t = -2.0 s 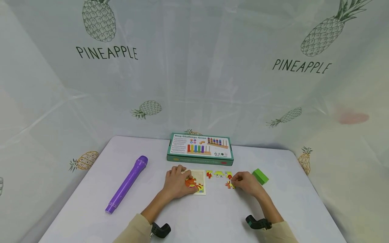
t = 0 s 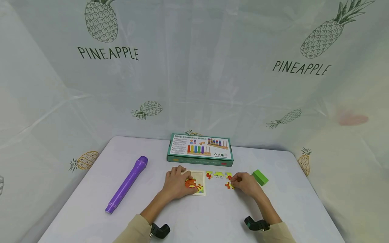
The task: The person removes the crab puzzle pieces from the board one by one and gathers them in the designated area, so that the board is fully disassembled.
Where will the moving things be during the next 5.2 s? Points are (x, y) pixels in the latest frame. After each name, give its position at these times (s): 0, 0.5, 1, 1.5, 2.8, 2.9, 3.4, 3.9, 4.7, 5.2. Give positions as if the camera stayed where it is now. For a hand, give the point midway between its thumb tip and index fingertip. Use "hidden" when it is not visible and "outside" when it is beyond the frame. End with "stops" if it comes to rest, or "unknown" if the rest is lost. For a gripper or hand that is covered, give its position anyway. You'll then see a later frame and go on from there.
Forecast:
orange crab body puzzle piece: (191, 182) (191, 182) (191, 182) (191, 182) (192, 182) (193, 181) (203, 180) (217, 184) stops

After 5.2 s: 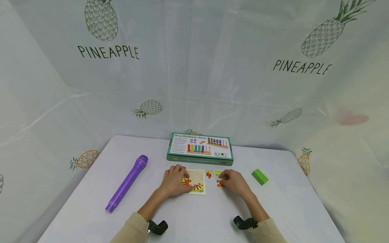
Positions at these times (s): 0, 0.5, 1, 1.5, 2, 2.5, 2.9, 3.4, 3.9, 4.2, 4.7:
red and yellow crab legs puzzle piece: (186, 182) (186, 182) (186, 182) (186, 182) (186, 182) (185, 181) (187, 182) (191, 180) (206, 180) (210, 181) (210, 182)
right hand: (222, 183) (220, 182) (209, 180) (192, 183) (189, 183) (188, 182) (188, 183) (194, 179) (209, 180) (213, 182) (213, 183)

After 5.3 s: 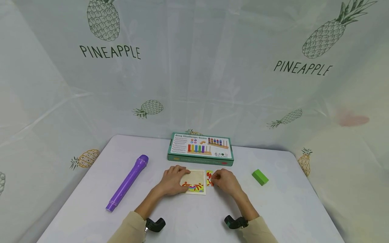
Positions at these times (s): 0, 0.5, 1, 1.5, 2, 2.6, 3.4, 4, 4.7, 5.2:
yellow-green corner puzzle piece with red legs: (199, 188) (199, 188) (199, 188) (199, 188) (199, 188) (201, 187) (230, 195) (232, 196) stops
right hand: (213, 183) (213, 184) (206, 186) (201, 190) (201, 187) (203, 185) (233, 193) (234, 195) (234, 195) (227, 192)

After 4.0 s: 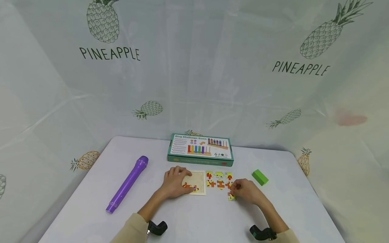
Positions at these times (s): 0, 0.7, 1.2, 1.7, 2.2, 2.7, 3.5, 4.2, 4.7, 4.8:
right hand: (234, 195) (234, 196) (227, 192) (219, 189) (209, 189) (198, 190) stops

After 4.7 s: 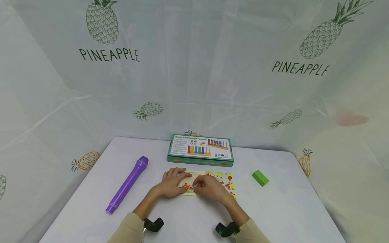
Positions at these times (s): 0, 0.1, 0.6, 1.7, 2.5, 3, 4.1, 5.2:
purple-striped edge puzzle piece: (192, 190) (193, 189) (199, 187) (220, 194) (221, 195) (221, 196) hidden hidden
right hand: (196, 190) (196, 190) (204, 187) (223, 193) (224, 196) (222, 194) (188, 191) unknown

